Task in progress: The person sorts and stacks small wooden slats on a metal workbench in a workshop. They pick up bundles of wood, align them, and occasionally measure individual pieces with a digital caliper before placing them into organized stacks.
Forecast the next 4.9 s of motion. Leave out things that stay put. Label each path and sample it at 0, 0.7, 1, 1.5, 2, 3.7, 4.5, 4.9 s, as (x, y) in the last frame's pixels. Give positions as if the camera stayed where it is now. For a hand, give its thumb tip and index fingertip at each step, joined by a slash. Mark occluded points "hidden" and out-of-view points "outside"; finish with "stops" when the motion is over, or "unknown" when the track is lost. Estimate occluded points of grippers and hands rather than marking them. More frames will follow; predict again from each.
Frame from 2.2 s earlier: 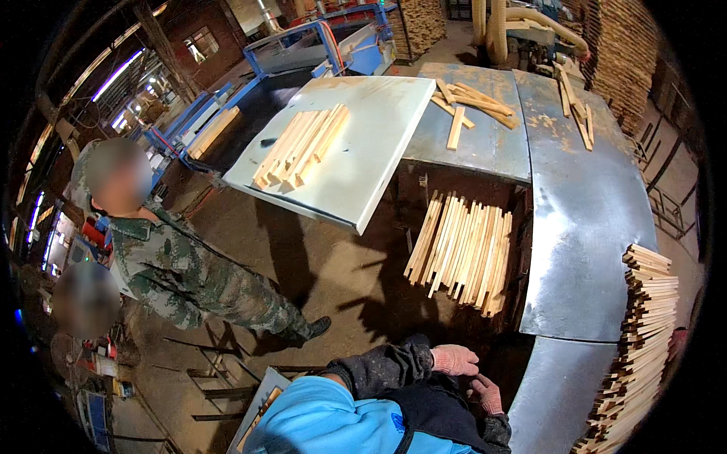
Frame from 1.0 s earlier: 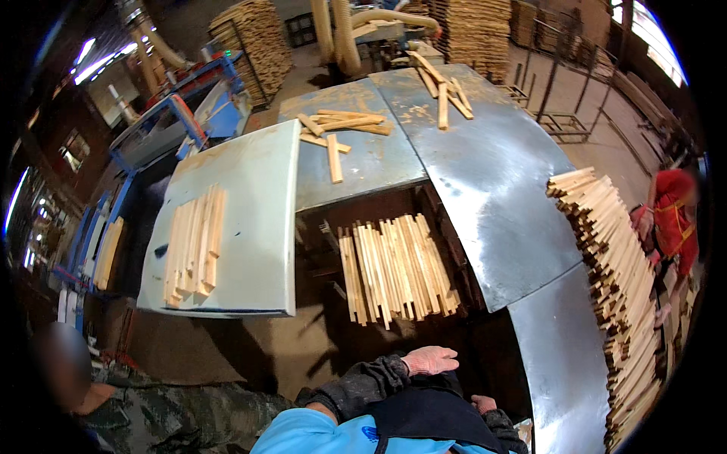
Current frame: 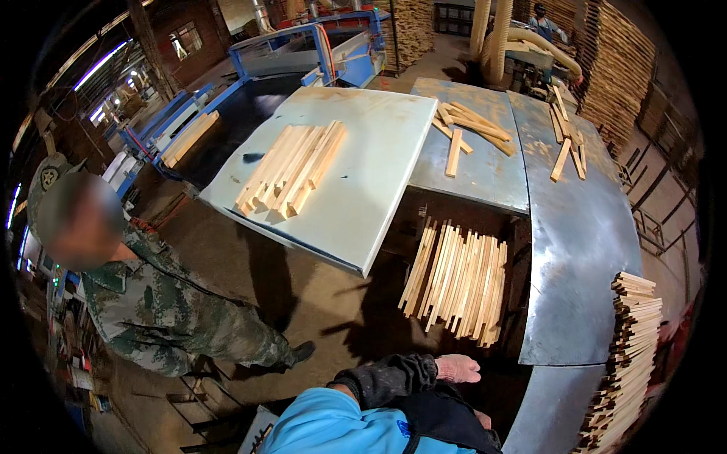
bundle of wooden slats: hidden hidden (624, 388) (624, 388) (624, 388) (617, 406) (587, 416) (592, 416)
left hand: (477, 377)/(473, 373) (476, 389)/(476, 380) (459, 381)/(462, 372) (466, 399)/(469, 392) (526, 412)/(523, 404) (591, 386)/(598, 376) (599, 375)/(586, 378) (594, 394)/(588, 392)
right hand: (469, 414)/(470, 416) (453, 424)/(454, 427) (441, 416)/(447, 411) (455, 427)/(451, 429) (519, 439)/(514, 441) (605, 428)/(595, 439) (566, 446)/(555, 448) (571, 441)/(564, 443)

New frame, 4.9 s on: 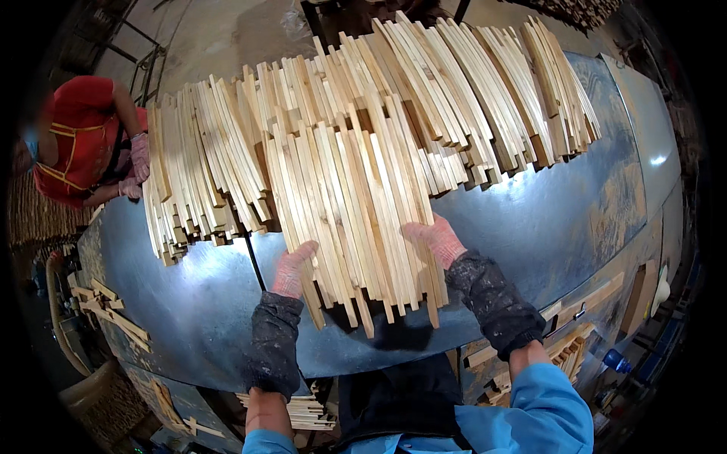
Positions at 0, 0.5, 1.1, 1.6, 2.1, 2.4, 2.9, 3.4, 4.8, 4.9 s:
bundle of wooden slats: (352, 216) (346, 256) outside outside outside outside outside outside outside outside
left hand: (312, 243)/(315, 239) (316, 312)/(309, 295) outside/(294, 453) outside outside outside outside outside outside outside
right hand: (406, 228)/(411, 222) (424, 279)/(424, 258) (320, 443)/(300, 413) outside outside outside outside outside outside outside

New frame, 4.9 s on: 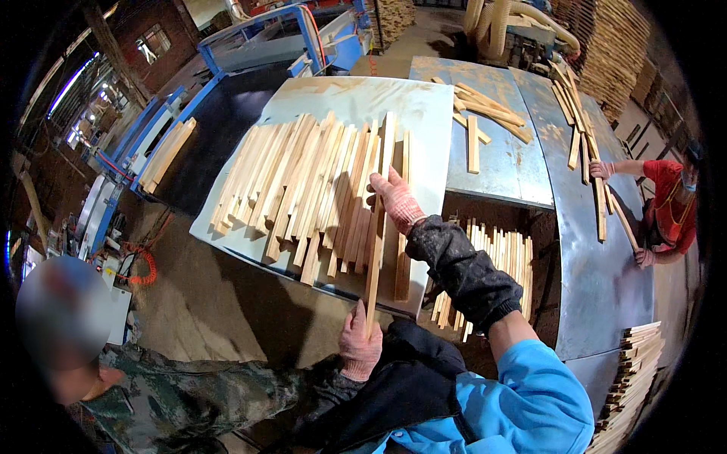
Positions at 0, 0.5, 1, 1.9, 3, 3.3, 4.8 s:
single long wooden slat: (379, 219) (366, 228) (346, 225) (348, 227) (364, 222) (409, 207) (400, 230)
left hand: (377, 324)/(359, 300) (379, 329)/(352, 306) (379, 329)/(348, 306) (378, 327)/(351, 307) (380, 333)/(359, 304) (401, 328)/(380, 293) (411, 358)/(408, 353)
right hand: (370, 177)/(384, 167) (351, 204)/(367, 182) (336, 225)/(338, 198) (338, 224)/(345, 200) (353, 243)/(372, 206) (394, 223)/(416, 194) (445, 295)/(438, 302)

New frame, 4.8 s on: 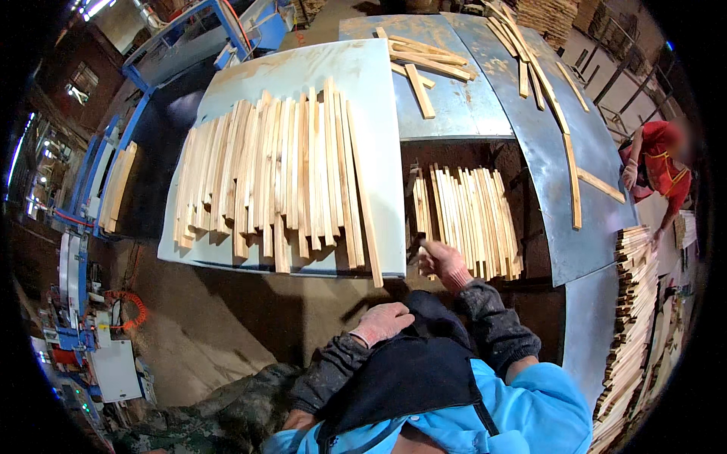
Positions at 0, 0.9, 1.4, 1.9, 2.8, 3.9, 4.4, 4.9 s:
single long wooden slat: (363, 191) (340, 184) (358, 208) (531, 201) (542, 294) (381, 300) (387, 294) (394, 298)
digital caliper: hidden outside outside outside outside (446, 305) (433, 317) (433, 317)
left hand: (412, 318)/(407, 314) (334, 275)/(378, 285) (385, 306)/(387, 308) (572, 290)/(566, 298) (568, 342)/(560, 338) (398, 346)/(395, 325) (403, 327)/(413, 321) (423, 327)/(423, 321)
right hand: (427, 246)/(423, 255) (429, 355)/(430, 356) (441, 381)/(438, 382) (520, 447)/outside outside (444, 320)/(453, 286) (436, 331)/(437, 301) (441, 324)/(434, 310)

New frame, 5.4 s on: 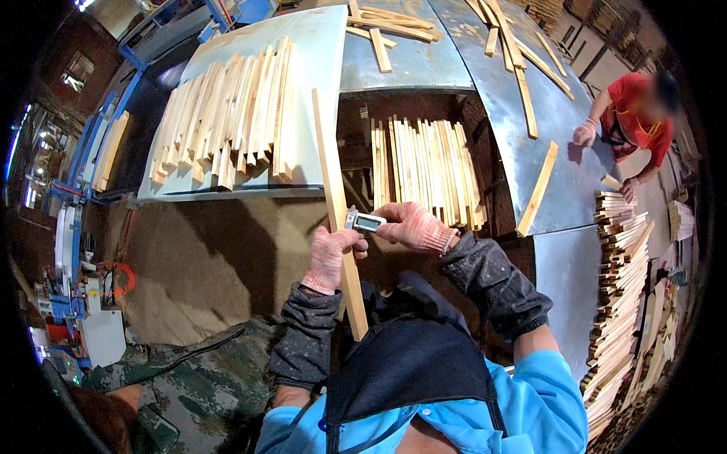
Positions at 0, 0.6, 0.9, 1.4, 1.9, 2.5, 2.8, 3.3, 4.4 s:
single long wooden slat: (337, 216) (343, 218) (343, 220) (352, 234) (348, 246) (342, 258) (337, 263) (334, 268) (336, 275)
digital caliper: (368, 222) (373, 225) (372, 225) (394, 158) (379, 162) (362, 169) (357, 170) (350, 177) (350, 181)
left hand: (356, 230)/(358, 232) (361, 233)/(362, 233) (360, 231)/(359, 230) (364, 243)/(361, 243) (359, 260)/(356, 259) (353, 269)/(350, 268) (348, 269)/(348, 275) (346, 276)/(345, 280) (341, 283)/(345, 286)
right hand: (378, 230)/(377, 224) (381, 237)/(382, 223) (379, 240)/(386, 215) (396, 173)/(407, 153) (382, 176)/(389, 147) (369, 181)/(361, 143) (362, 186)/(358, 149) (355, 194)/(355, 164) (355, 197)/(358, 171)

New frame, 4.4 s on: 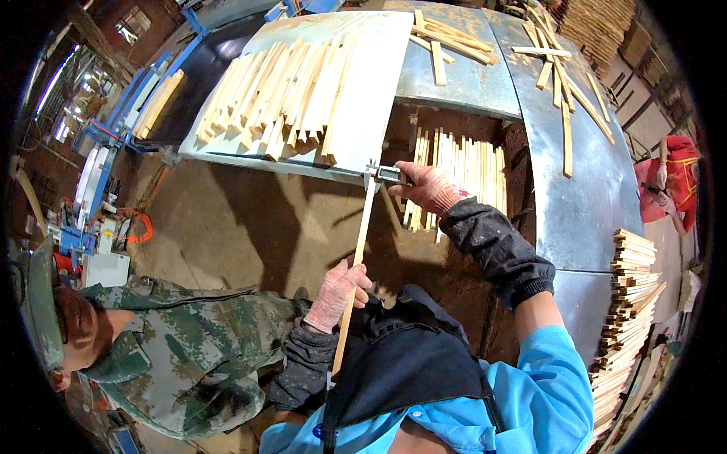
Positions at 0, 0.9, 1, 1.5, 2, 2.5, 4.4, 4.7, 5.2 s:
single long wooden slat: (358, 259) (344, 242) (341, 241) (365, 194) (344, 120) hidden (354, 108) stops
digital caliper: (390, 175) (376, 154) (373, 151) (414, 109) (461, 192) (472, 292) hidden hidden hidden
left hand: (361, 267)/(363, 271) (349, 252)/(352, 250) (348, 251)/(351, 249) (348, 277)/(343, 255) (353, 182)/(342, 171) (346, 144)/(336, 123) (422, 299)/(421, 292) (399, 271)/(400, 266) (255, 186)/(250, 185)
right hand: (391, 191)/(399, 169) (376, 170)/(386, 143) (375, 169)/(385, 142) (417, 122)/(425, 101) (457, 204)/(466, 195) (468, 302)/(471, 302) (486, 382)/(480, 387) (471, 238)/(465, 239) (348, 106)/(365, 110)

